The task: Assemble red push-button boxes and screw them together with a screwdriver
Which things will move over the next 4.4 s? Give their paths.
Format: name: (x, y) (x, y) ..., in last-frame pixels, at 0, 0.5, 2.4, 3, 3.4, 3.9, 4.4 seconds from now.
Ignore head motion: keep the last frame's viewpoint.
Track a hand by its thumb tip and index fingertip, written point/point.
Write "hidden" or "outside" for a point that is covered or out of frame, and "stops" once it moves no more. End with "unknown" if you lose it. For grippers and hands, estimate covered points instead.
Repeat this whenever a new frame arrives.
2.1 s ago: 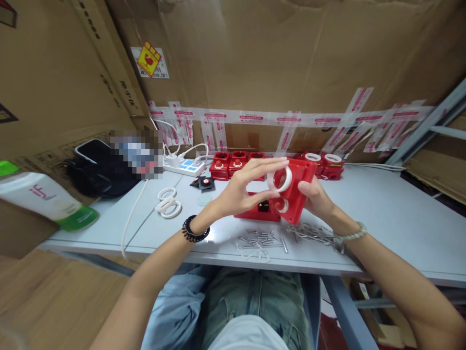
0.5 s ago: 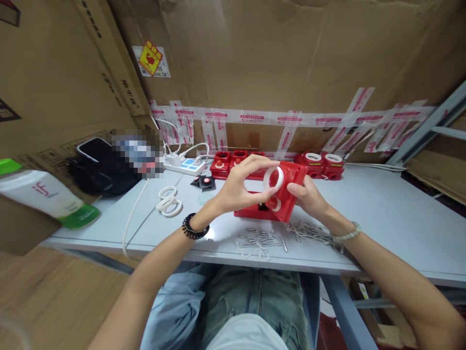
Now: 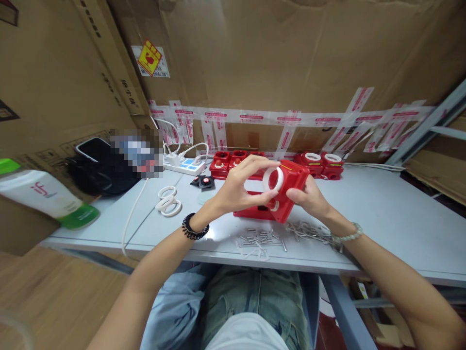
left hand: (278, 193)/(281, 167) (279, 187)/(275, 166) (282, 195)/(286, 165) (276, 198)/(295, 177) (274, 194)/(290, 178) (277, 196)/(290, 176) (275, 194)/(286, 170)
right hand: (282, 192)/(279, 180) (270, 207)/(286, 168) unknown

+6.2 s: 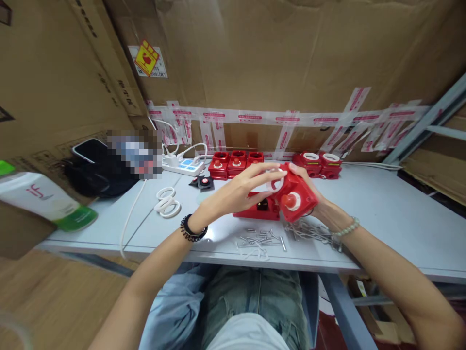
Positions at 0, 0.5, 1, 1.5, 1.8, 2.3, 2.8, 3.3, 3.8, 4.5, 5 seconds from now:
red push-button box cover: hidden (291, 197) (290, 193) (273, 179) (272, 183) (282, 168) (280, 171) (280, 170) (294, 160) (291, 162) (289, 163)
white plastic ring: (277, 181) (279, 183) (279, 177) (281, 166) (281, 174) (291, 160) (290, 163) (289, 162) (305, 151) (302, 154) (299, 155)
black plate with red button: (205, 183) (205, 183) (205, 183) (205, 183) (205, 183) (206, 181) (208, 182) (210, 180) (262, 191) (265, 195) (265, 195)
left hand: (273, 192)/(291, 175) (280, 197)/(288, 172) (277, 192)/(289, 166) (271, 197)/(272, 158) (267, 199)/(272, 163) (207, 182)/(205, 180) (207, 181)/(207, 183) (210, 179)/(213, 178) (257, 189)/(258, 188) (265, 196)/(266, 195) (265, 196)/(266, 195)

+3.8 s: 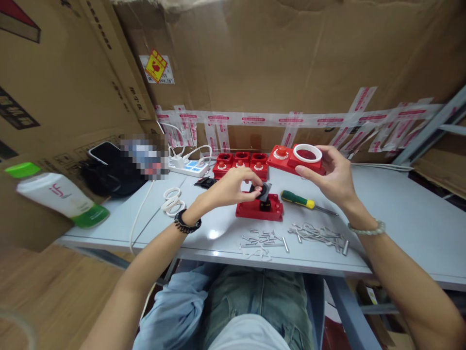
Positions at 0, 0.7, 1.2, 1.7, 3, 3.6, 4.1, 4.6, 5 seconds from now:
white plastic ring: (307, 153) (304, 156) (301, 156) (302, 156) (301, 157) (302, 156) (300, 157) stops
clear round disc: hidden hidden hidden hidden (206, 197) (253, 187) (265, 194) stops
left hand: (259, 190)/(260, 189) (268, 197)/(269, 196) (268, 197)/(269, 196) (268, 206)/(271, 191) (214, 201)/(208, 196) (254, 196)/(254, 185) (269, 201)/(268, 192) stops

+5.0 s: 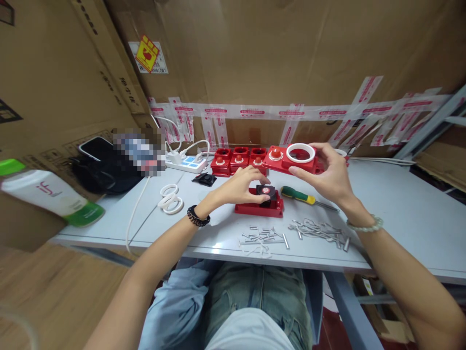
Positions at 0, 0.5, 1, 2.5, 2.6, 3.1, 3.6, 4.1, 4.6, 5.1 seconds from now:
red push-button box cover: (291, 160) (291, 160) (264, 182) (260, 195) stops
white plastic ring: (300, 153) (300, 152) (269, 175) (263, 189) stops
left hand: (269, 198)/(269, 188) (267, 190)/(262, 183) (267, 196)/(271, 168) (260, 204)/(266, 182) (260, 204)/(266, 181) (260, 204)/(267, 182) (259, 204)/(266, 184) (259, 203)/(265, 186) (264, 213)/(263, 189) (264, 214)/(264, 190)
right hand: (288, 170)/(302, 150) (288, 169)/(302, 149) (267, 195)/(273, 168) (270, 203)/(265, 193) (270, 202)/(266, 193) (271, 203)/(263, 194) (272, 204)/(263, 195) (272, 204)/(262, 195) (272, 205)/(266, 191) (273, 206)/(267, 182)

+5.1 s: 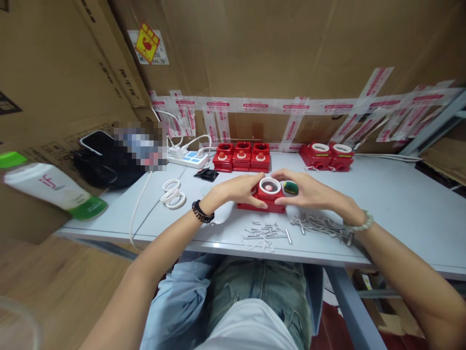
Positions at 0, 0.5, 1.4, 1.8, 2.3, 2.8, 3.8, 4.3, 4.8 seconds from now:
green and yellow screwdriver: (292, 189) (299, 189) (279, 187) (274, 189) (276, 188) (293, 180) (317, 154) stops
left hand: (267, 209)/(267, 185) (266, 209)/(267, 179) (261, 206)/(268, 184) (259, 205)/(268, 186) (261, 206)/(270, 184) (263, 208)/(269, 182) (266, 210)/(267, 175) stops
right hand: (277, 201)/(272, 177) (295, 198)/(301, 192) (263, 188)/(274, 189) (260, 191)/(267, 193) (262, 190)/(271, 192) (276, 177)/(291, 182) (308, 143)/(314, 152) (305, 145)/(310, 154) (305, 145)/(311, 155)

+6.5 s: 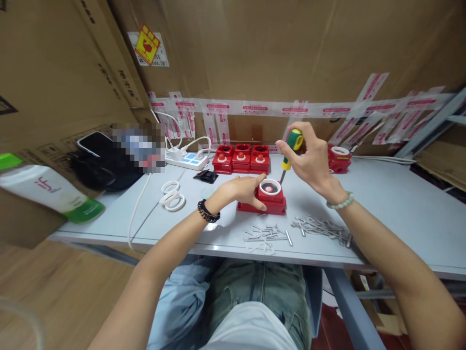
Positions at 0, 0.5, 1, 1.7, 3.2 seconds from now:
right hand: (281, 144)/(284, 130) (284, 145)/(281, 127) (286, 145)/(284, 128) (289, 149)/(286, 126) (289, 144)/(284, 130)

